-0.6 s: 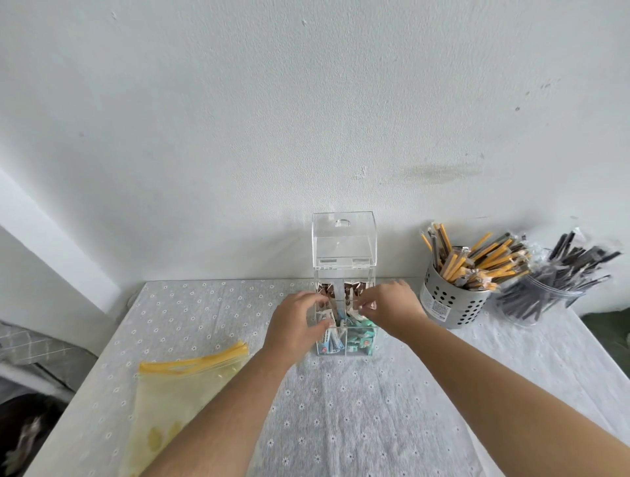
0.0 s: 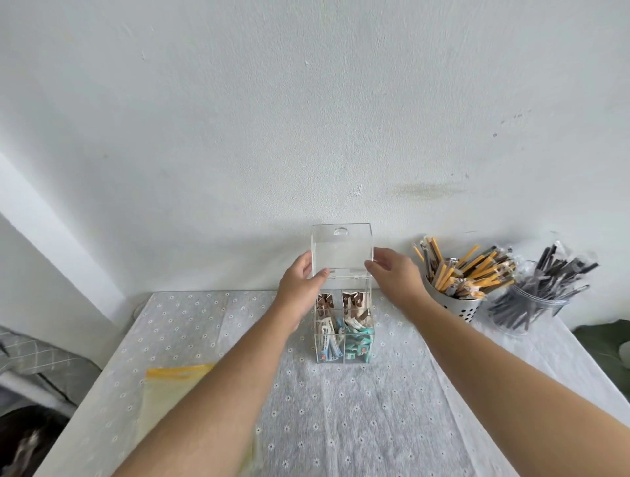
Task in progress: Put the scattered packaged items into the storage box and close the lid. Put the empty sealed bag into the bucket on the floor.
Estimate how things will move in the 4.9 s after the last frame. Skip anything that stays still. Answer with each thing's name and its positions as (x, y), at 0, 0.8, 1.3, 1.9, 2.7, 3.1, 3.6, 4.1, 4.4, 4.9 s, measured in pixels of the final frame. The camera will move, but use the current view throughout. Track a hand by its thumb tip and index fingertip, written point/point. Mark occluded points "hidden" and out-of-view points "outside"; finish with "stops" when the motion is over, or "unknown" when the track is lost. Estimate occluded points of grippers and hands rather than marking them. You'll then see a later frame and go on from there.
clear acrylic storage box with hinged lid: (344, 317) (343, 318) (342, 304) (345, 282) (317, 292) (317, 292) (317, 292) hidden hidden hidden
translucent zip bag with yellow seal: (175, 408) (175, 408) (175, 408) (175, 408) (182, 434) (170, 445) (298, 445) hidden hidden outside
left hand: (327, 269)/(313, 249) (324, 326)/(305, 289) (327, 304)/(330, 283) (331, 281)/(333, 262) (163, 432)/(141, 400) (148, 425)/(130, 396) (265, 374)/(264, 346) outside unknown
right hand: (368, 261)/(371, 251) (369, 317)/(377, 296) (366, 309)/(359, 298) (365, 281)/(360, 272) (225, 401)/(258, 365) (232, 392)/(236, 390) (372, 392)/(378, 377) unknown

